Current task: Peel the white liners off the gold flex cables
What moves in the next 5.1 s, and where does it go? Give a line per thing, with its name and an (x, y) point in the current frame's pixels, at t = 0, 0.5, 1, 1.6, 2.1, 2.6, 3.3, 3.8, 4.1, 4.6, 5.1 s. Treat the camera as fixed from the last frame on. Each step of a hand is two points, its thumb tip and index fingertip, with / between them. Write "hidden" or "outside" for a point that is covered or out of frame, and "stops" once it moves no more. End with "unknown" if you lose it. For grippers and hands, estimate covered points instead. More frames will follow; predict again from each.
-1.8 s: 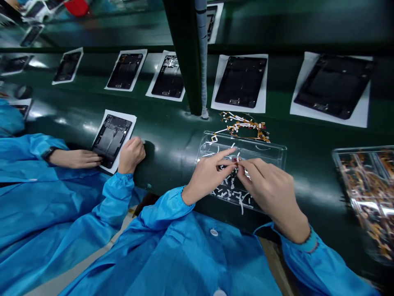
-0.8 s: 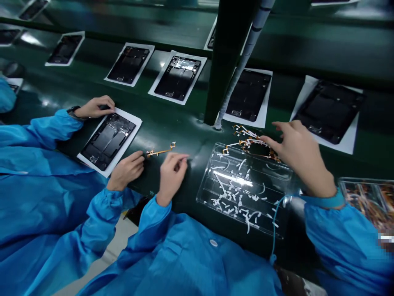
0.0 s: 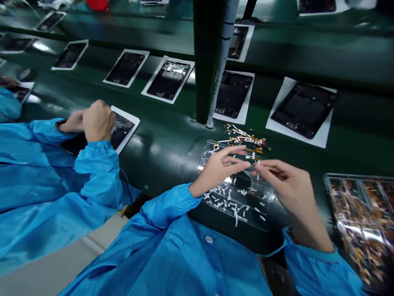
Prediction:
gold flex cable: (253, 167) (246, 172) (240, 175) (236, 174) (238, 177) (236, 176) (231, 178) (233, 176) (233, 177) (234, 181) (241, 187)
left hand: (248, 166)/(246, 150) (246, 172)/(246, 168) (244, 174)/(245, 171) (233, 173)/(238, 173) (239, 178)/(241, 173) (234, 174)/(238, 171) (227, 175)/(226, 176) (227, 171)/(229, 174) (223, 167)/(230, 162) (231, 179)/(232, 180) (244, 190)/(251, 186)
right hand: (255, 168)/(254, 168) (254, 177)/(252, 174) (247, 180)/(243, 177) (241, 180)/(238, 179) (243, 178)/(240, 177) (241, 180)/(237, 178) (240, 185)/(238, 182) (238, 186)/(235, 182) (239, 186)/(235, 184) (242, 186)/(236, 186) (253, 198)/(251, 169)

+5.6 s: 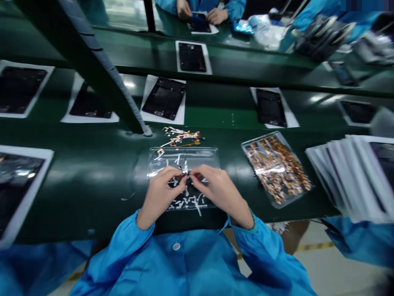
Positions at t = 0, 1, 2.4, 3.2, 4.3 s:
gold flex cable: (187, 174) (186, 170) (83, 166) (83, 166) hidden
gold flex cable: hidden hidden (181, 137) (184, 167) (184, 172)
right hand: (193, 179)/(190, 177) (187, 176)/(187, 175) (183, 137)/(185, 140) (189, 171)/(188, 169) (185, 171)/(185, 170)

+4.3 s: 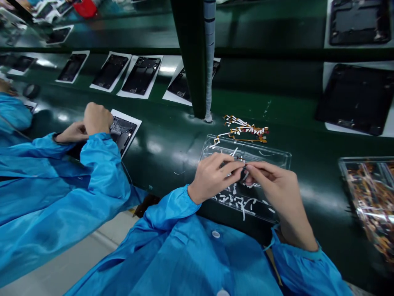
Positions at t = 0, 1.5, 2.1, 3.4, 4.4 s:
gold flex cable: (244, 169) (239, 161) (244, 168) (249, 178) (252, 170)
left hand: (239, 166)/(242, 162) (234, 157)/(236, 160) (244, 169)/(245, 164) (253, 178)/(252, 177) (243, 174)/(243, 173)
right hand: (247, 168)/(244, 167) (241, 171)/(239, 168) (245, 173)/(239, 169) (249, 182)/(250, 150) (253, 175)/(248, 172)

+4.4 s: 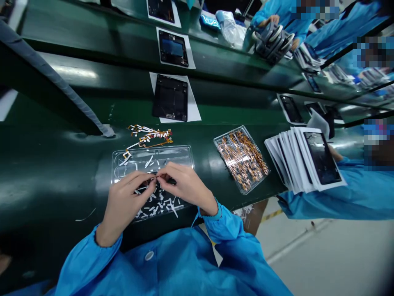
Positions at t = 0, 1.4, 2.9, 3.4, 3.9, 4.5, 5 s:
gold flex cable: (155, 176) (151, 171) (45, 171) (42, 173) stops
gold flex cable: hidden hidden hidden (148, 146) (151, 136) (155, 176) (151, 194)
left hand: (153, 181)/(154, 180) (145, 174)/(151, 181) outside (95, 183)/(103, 178) (108, 184)/(117, 178) (154, 180)/(156, 177) (149, 197)/(147, 186)
right hand: (159, 180)/(156, 178) (154, 180)/(147, 174) (146, 151)/(154, 151) (151, 148)/(153, 148) (159, 141)/(161, 141) (158, 181)/(156, 174) (151, 201)/(153, 192)

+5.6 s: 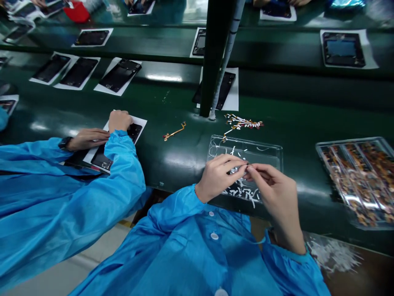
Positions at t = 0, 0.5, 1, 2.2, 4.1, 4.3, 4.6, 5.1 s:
gold flex cable: (245, 167) (255, 168) (253, 162) (259, 159) (285, 158) (289, 156) (267, 162) (264, 161)
left hand: (245, 167)/(247, 166) (250, 166)/(253, 164) (244, 160)/(249, 158) (254, 158)/(256, 157) (236, 157)/(239, 157) (249, 159)/(255, 155) (266, 165)/(266, 165) (263, 163)/(262, 162)
right hand: (248, 170)/(246, 168) (260, 169)/(257, 168) (263, 164)/(260, 165) (262, 162)/(256, 158) (297, 165)/(292, 165) (285, 167)/(285, 143) (271, 165)/(266, 144) (273, 163)/(266, 152)

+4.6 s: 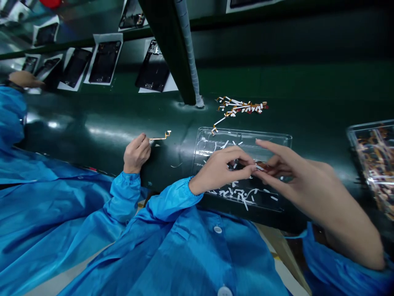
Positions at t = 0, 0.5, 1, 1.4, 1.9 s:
gold flex cable: (256, 165) (254, 163) (245, 160) (235, 157) (243, 153)
left hand: (256, 168)/(256, 169) (252, 165)/(253, 163) (250, 163)/(248, 165) (243, 157)/(245, 159) (241, 156)/(249, 166)
right hand: (259, 171)/(255, 142) (264, 167)/(257, 152) (254, 167)/(254, 168) (254, 168)/(255, 172) (247, 164)/(248, 155)

